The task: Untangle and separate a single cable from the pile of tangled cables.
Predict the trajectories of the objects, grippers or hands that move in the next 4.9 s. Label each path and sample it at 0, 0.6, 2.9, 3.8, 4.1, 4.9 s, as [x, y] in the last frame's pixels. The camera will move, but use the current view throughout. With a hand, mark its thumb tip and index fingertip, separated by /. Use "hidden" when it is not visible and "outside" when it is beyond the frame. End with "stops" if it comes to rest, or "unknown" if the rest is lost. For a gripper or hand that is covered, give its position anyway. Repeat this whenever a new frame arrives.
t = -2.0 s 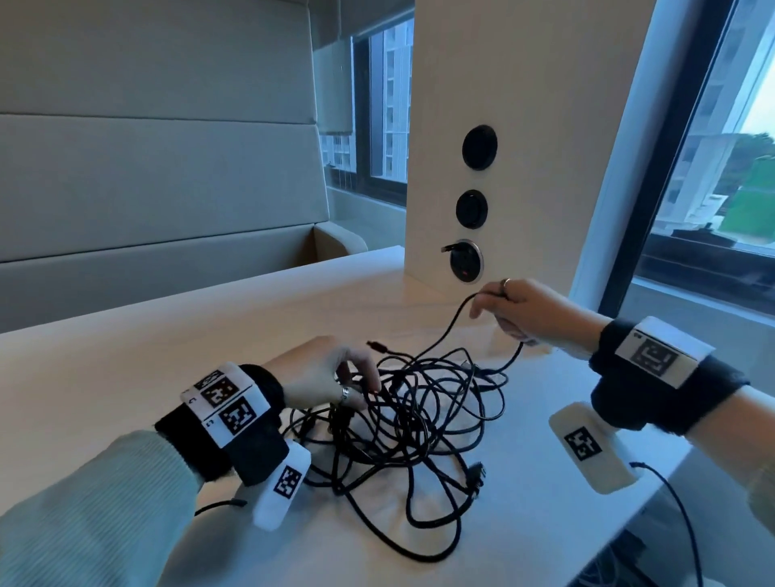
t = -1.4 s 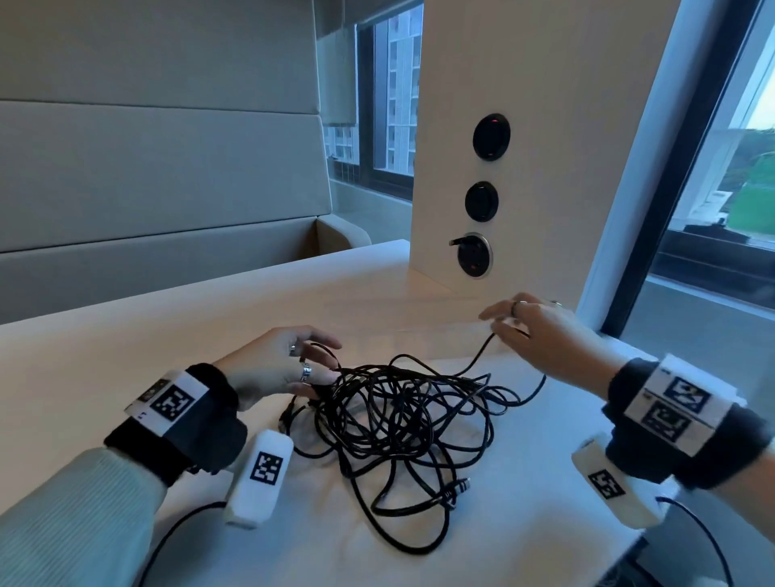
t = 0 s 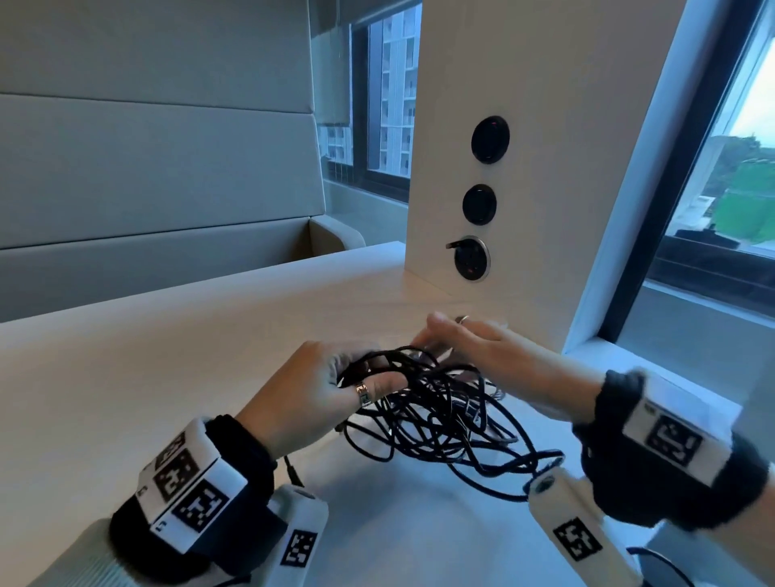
tangled bundle of black cables: [430, 411] [420, 415] [401, 429] [388, 421] [393, 414] [397, 408]
left hand: [411, 378]/[399, 388] [415, 375]/[410, 368] [375, 426]/[389, 374] [344, 366]/[373, 337] [360, 316]/[373, 306] [354, 326]/[381, 306]
right hand: [428, 315]/[406, 357] [429, 343]/[443, 362] [456, 398]/[456, 410] [487, 384]/[471, 392] [391, 347]/[378, 330] [443, 288]/[434, 309]

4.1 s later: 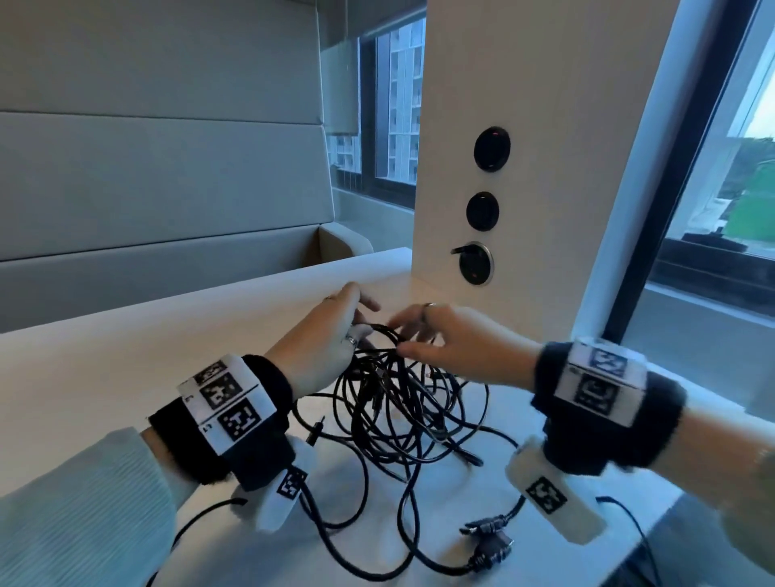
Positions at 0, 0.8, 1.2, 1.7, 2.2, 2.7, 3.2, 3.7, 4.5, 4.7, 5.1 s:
tangled bundle of black cables: [397, 409] [401, 403] [395, 401] [407, 456] [405, 447] [398, 427] [400, 410] [392, 417] [378, 394] stops
left hand: [366, 318]/[379, 308] [361, 327]/[386, 307] [345, 330]/[381, 334] [421, 378]/[409, 351] [420, 401]/[400, 391] [406, 384]/[399, 380] [383, 391]/[368, 376] [380, 368]/[376, 355] [342, 336]/[344, 331] [335, 327]/[337, 324] [338, 328]/[331, 323]
right hand: [396, 346]/[383, 330] [444, 291]/[436, 310] [498, 259]/[467, 277] [438, 277]/[430, 293] [426, 298]/[448, 312] [435, 373]/[413, 325] [444, 326]/[439, 332] [499, 283]/[493, 295] [443, 392]/[436, 385] [444, 383]/[434, 372] [463, 348]/[445, 357]

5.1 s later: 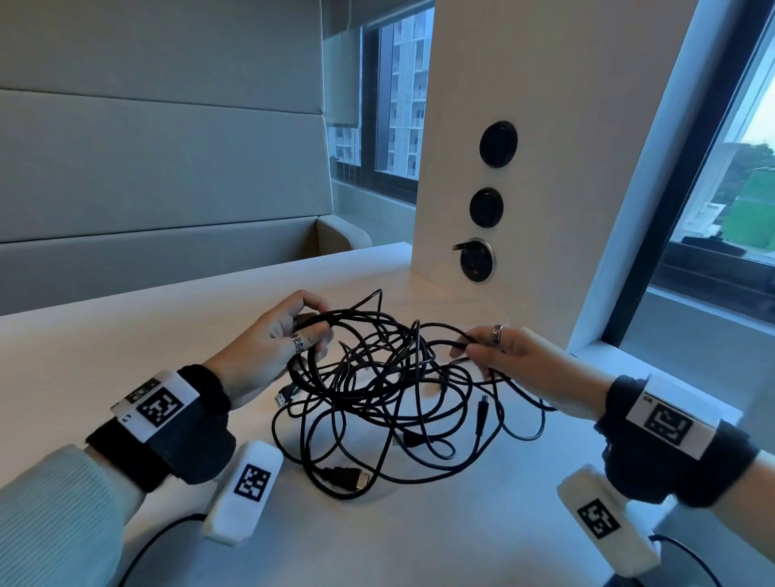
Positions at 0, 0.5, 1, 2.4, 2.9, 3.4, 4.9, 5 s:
tangled bundle of black cables: [381, 387] [385, 388] [384, 410] [362, 382] [379, 380] [323, 361] [315, 396] [322, 400]
single black cable: hidden hidden hidden hidden hidden [468, 309] [558, 276] [544, 285]
left hand: [339, 323]/[332, 318] [352, 314]/[351, 313] [402, 394]/[392, 348] [350, 324]/[359, 335] [347, 315]/[358, 319] [286, 309]/[295, 320] [345, 356]/[365, 365] [347, 362]/[375, 372]
right hand: [466, 346]/[448, 355] [423, 353]/[425, 362] [408, 339]/[408, 348] [426, 331]/[447, 358] [404, 405]/[382, 403] [494, 296]/[501, 322] [556, 265]/[555, 280] [534, 285]/[530, 288]

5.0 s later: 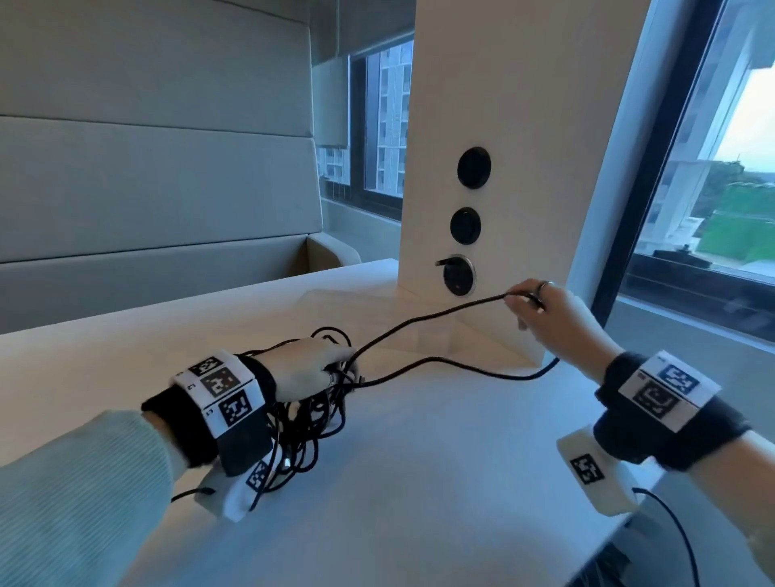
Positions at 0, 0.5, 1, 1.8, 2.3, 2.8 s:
tangled bundle of black cables: [309, 409] [326, 407] [331, 400] [348, 395] [350, 406] [341, 388]
single black cable: [515, 297] [443, 418] [476, 308] [488, 379] [465, 432] [464, 391]
left hand: [333, 372]/[359, 381] [346, 358]/[356, 350] [335, 355]/[330, 379] [375, 371]/[365, 335] [361, 372]/[360, 357] [336, 324]/[331, 354]
right hand: [506, 297]/[503, 300] [363, 371]/[366, 357] [441, 302]/[450, 326] [448, 327]/[426, 334] [361, 396]/[394, 401] [386, 343]/[386, 353]

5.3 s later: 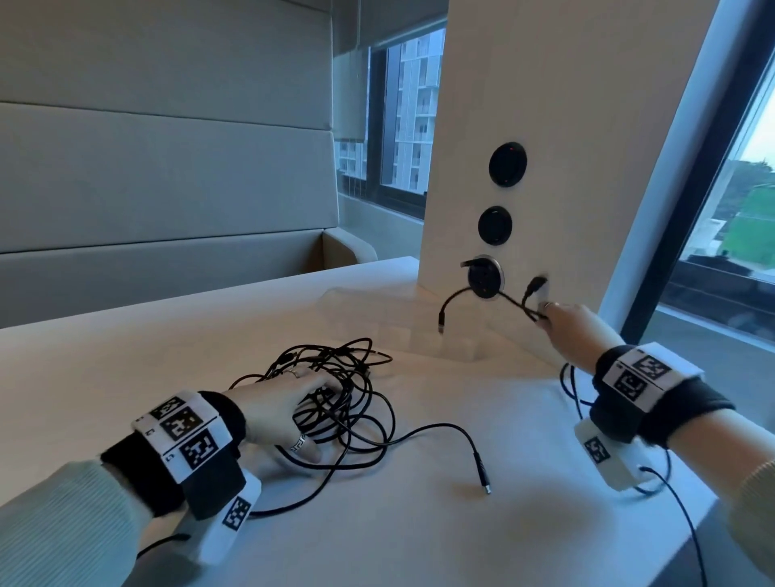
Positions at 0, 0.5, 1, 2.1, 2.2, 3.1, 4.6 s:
tangled bundle of black cables: hidden [330, 395] [328, 392] [333, 415] [338, 406] [324, 418] [314, 447]
single black cable: [559, 351] [553, 372] [545, 395] [575, 389] [575, 389] [519, 402] [142, 279]

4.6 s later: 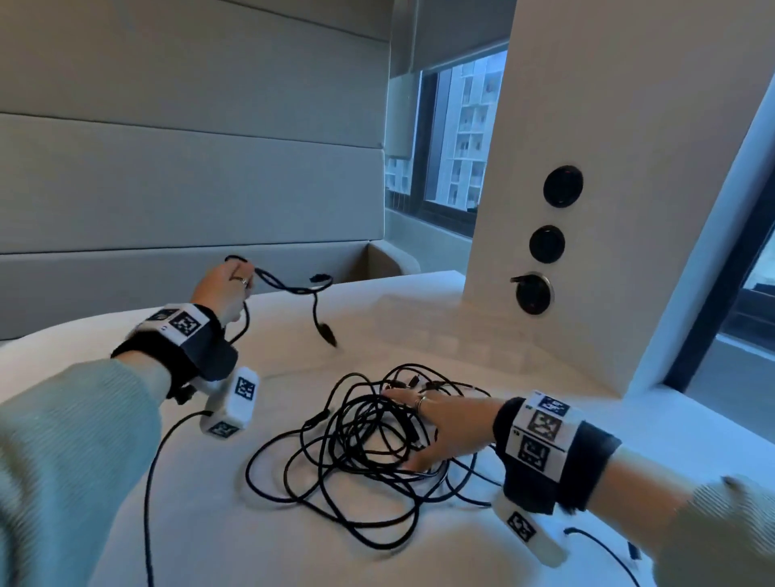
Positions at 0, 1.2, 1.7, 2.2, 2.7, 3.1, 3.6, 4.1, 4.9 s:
tangled bundle of black cables: [375, 436] [441, 422] [451, 395] [436, 404] [419, 406] [446, 411] [402, 384] [415, 381] [380, 371]
single black cable: [248, 276] [260, 344] stops
left hand: [245, 263]/[251, 284] [425, 385]/[427, 362] [384, 332]/[384, 334] [353, 325]/[357, 319] [348, 325]/[324, 315] [518, 372]/[513, 323] [446, 359]/[452, 376] [415, 383]/[427, 358] [359, 348]/[374, 348]
right hand: [402, 471]/[381, 389] [484, 391]/[487, 386] [553, 373]/[543, 375] [565, 340]/[558, 337] [502, 420]/[498, 440] [524, 272]/[506, 291] [657, 255]/[666, 238] [509, 291]/[515, 313] [512, 334]/[520, 322]

